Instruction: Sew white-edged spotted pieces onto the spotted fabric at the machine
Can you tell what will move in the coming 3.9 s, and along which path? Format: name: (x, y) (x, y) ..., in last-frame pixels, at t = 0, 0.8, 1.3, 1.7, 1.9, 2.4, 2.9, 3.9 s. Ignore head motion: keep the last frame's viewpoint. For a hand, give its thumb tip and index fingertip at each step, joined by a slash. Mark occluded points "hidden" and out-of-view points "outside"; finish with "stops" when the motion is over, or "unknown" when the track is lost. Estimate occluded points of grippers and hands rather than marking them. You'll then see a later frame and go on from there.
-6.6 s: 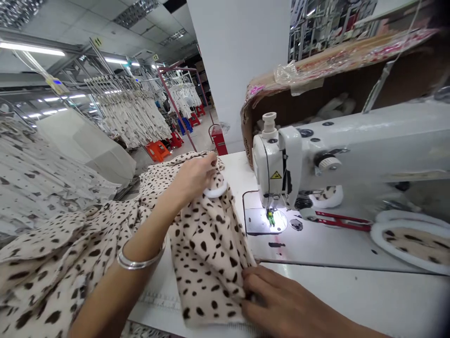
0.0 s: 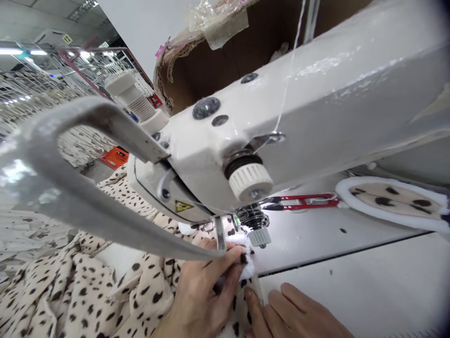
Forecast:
spotted fabric panel: (165, 272) (163, 282) (159, 295) (157, 292) (160, 290) (159, 285) (160, 283) (164, 281)
red thread snips: (302, 202) (302, 202) (302, 202) (288, 213) (283, 217) (266, 230) (262, 234) (263, 227)
white-edged spotted piece: (243, 258) (244, 266) (236, 260) (235, 263) (235, 262) (236, 254) (234, 250) (229, 243)
left hand: (232, 261)/(248, 252) (238, 269)/(248, 257) (235, 274)/(244, 258) (232, 273)/(242, 261) (232, 271)/(241, 259) (233, 262)/(243, 246) (232, 257)/(239, 239) (227, 251)/(238, 245)

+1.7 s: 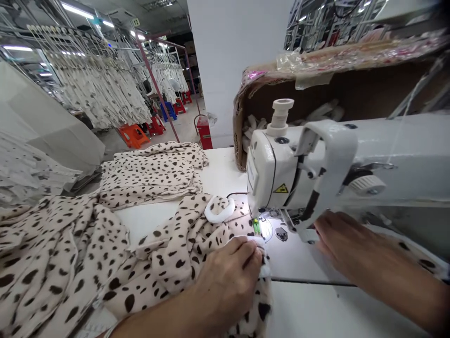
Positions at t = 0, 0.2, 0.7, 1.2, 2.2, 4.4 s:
spotted fabric panel: (184, 255) (185, 255) (187, 251) (189, 249) (193, 249) (192, 255)
red thread snips: (315, 232) (309, 233) (293, 237) (286, 240) (286, 236) hidden
white-edged spotted piece: (259, 255) (259, 255) (261, 249) (259, 245) (256, 237) (245, 221)
left hand: (255, 262)/(265, 256) (255, 260)/(264, 254) (257, 254)/(267, 244) (257, 249)/(265, 238) (255, 243)/(263, 241) (252, 232)/(254, 239)
right hand: (323, 229)/(320, 237) (318, 230)/(315, 235) (301, 238)/(306, 249) (295, 237)/(306, 259) (285, 231)/(301, 249) unknown

